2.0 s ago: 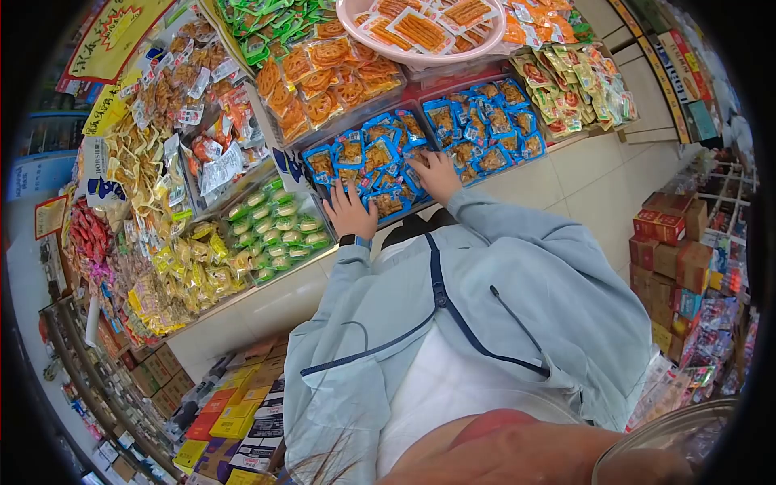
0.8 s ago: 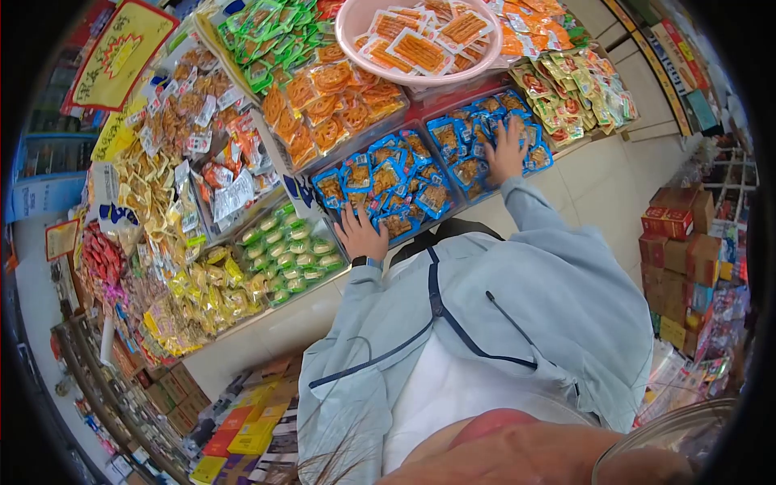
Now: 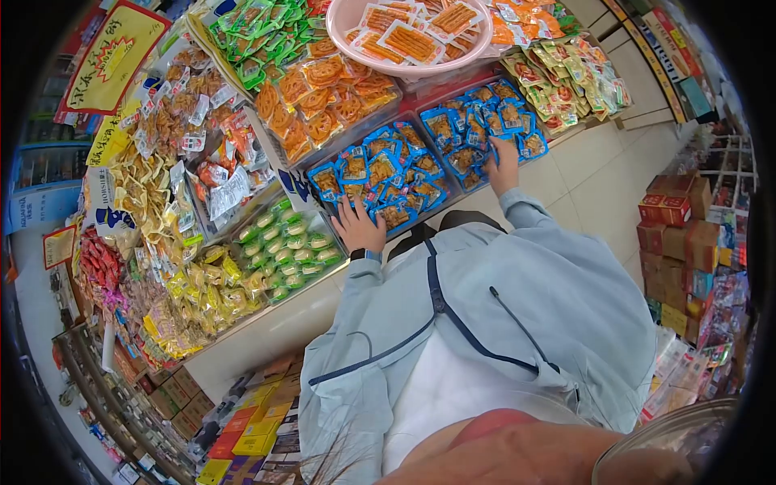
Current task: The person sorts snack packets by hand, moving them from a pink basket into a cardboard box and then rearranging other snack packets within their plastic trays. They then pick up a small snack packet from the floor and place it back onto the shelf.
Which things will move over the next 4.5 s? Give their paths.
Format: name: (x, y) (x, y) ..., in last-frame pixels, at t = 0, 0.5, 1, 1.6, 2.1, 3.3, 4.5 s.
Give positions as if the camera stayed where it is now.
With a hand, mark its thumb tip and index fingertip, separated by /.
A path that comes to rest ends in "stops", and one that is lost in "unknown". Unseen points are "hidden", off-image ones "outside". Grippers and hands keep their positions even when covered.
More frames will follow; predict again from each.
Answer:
small blue snack packet: hidden hidden (414, 174) (422, 180) (482, 100) hidden hidden
right hand: (485, 158)/(488, 138) (471, 175)/(470, 152) (427, 195)/(417, 173) (433, 196)/(427, 188) (477, 107)/(485, 94) (437, 120)/(435, 103) (415, 190)/(405, 175)

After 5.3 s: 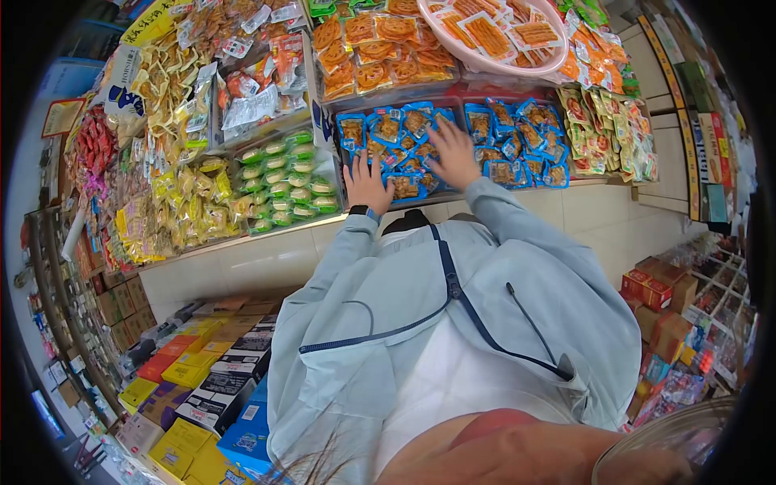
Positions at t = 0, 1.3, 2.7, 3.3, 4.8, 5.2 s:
right hand: (435, 159)/(434, 130) (500, 127)/(504, 108) (480, 159)/(493, 134) (424, 141)/(408, 121) (437, 150)/(434, 136) (491, 140)/(499, 132)

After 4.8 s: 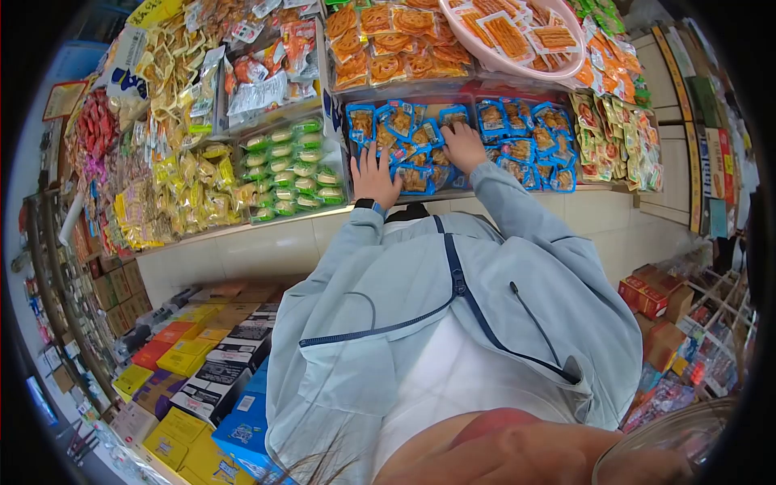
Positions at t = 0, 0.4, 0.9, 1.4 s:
small blue snack packet: hidden (513, 141) (527, 129) (534, 141)
right hand: (447, 147)/(445, 133) (503, 141)/(511, 134) (514, 142)/(526, 126) (433, 186)/(431, 160)

